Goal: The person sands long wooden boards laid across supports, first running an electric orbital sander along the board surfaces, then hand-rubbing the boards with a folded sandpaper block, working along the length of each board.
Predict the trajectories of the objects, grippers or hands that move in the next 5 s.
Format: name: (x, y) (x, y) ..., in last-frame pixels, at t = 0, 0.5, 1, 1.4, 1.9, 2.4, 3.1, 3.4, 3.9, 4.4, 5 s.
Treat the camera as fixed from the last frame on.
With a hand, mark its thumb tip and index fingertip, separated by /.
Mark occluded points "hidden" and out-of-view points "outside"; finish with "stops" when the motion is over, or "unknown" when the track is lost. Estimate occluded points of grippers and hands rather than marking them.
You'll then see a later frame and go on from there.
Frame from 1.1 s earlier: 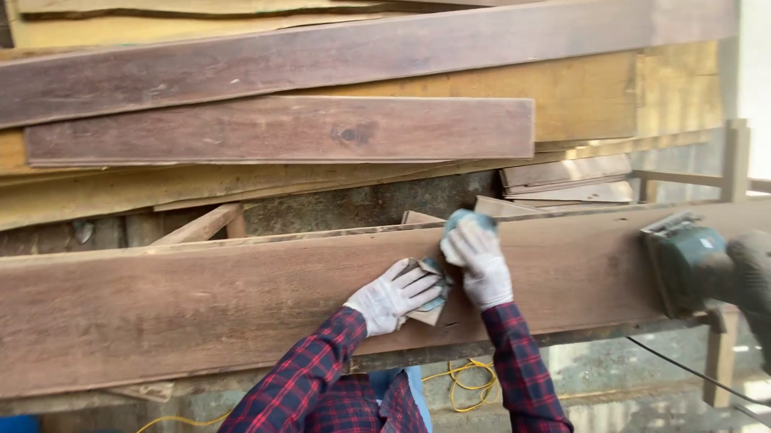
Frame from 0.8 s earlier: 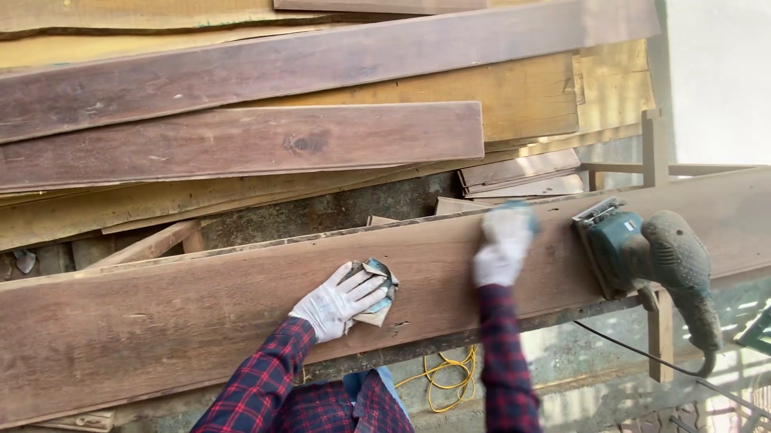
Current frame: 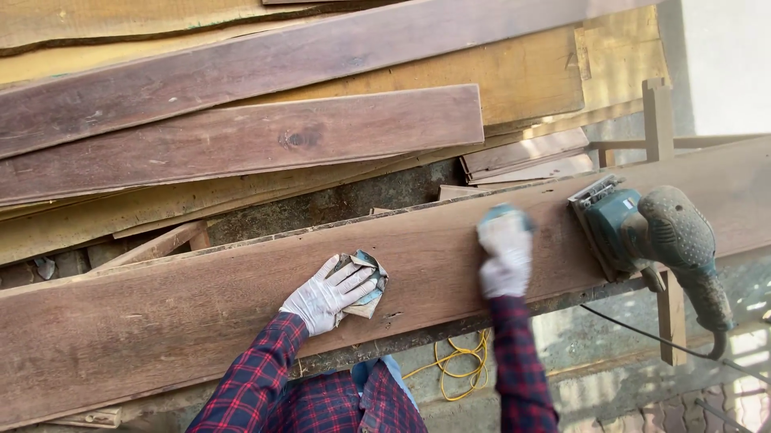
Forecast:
crumpled blue and beige sandpaper: (361, 284) (361, 283) (359, 286) (360, 288) (474, 274) (291, 303) (297, 306) (305, 303) (264, 315) (132, 332) (130, 331)
folded blue sandpaper pad: (505, 229) (521, 247) (518, 251) (438, 279) (580, 269) (554, 266) (549, 252) (424, 315) (337, 328) (369, 316) (379, 321)
left hand: (346, 317)/(375, 280) (345, 315)/(377, 281) (348, 315)/(377, 283) (351, 314)/(381, 282) (452, 297)/(488, 272) (294, 332)/(311, 295) (300, 336)/(318, 299) (310, 331)/(323, 297) (273, 336)/(281, 310) (162, 346)/(146, 321) (160, 343)/(144, 319)
right hand: (491, 254)/(475, 231) (500, 270)/(491, 247) (499, 270)/(488, 249) (444, 301)/(428, 275) (547, 278)/(557, 259) (529, 283)/(524, 258) (519, 264)/(526, 241) (426, 337)/(421, 309) (339, 350)/(334, 326) (348, 325)/(343, 312) (363, 330)/(355, 316)

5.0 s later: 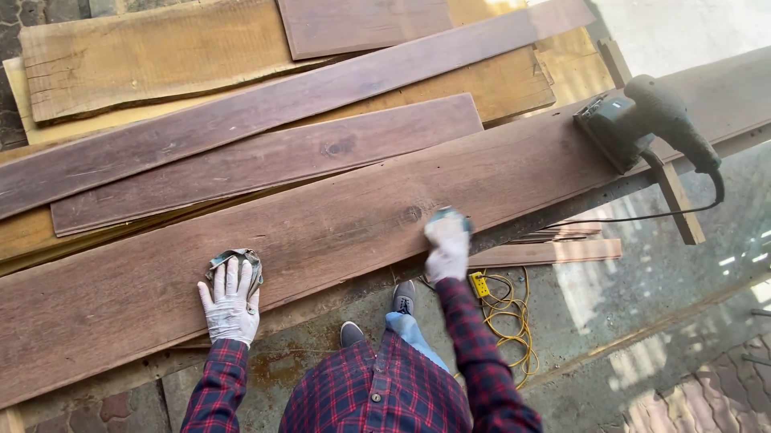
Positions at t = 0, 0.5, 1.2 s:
folded blue sandpaper pad: (447, 227) (447, 225) (347, 260)
right hand: (434, 242)/(427, 226) (430, 244)/(427, 226) (358, 277)/(341, 256)

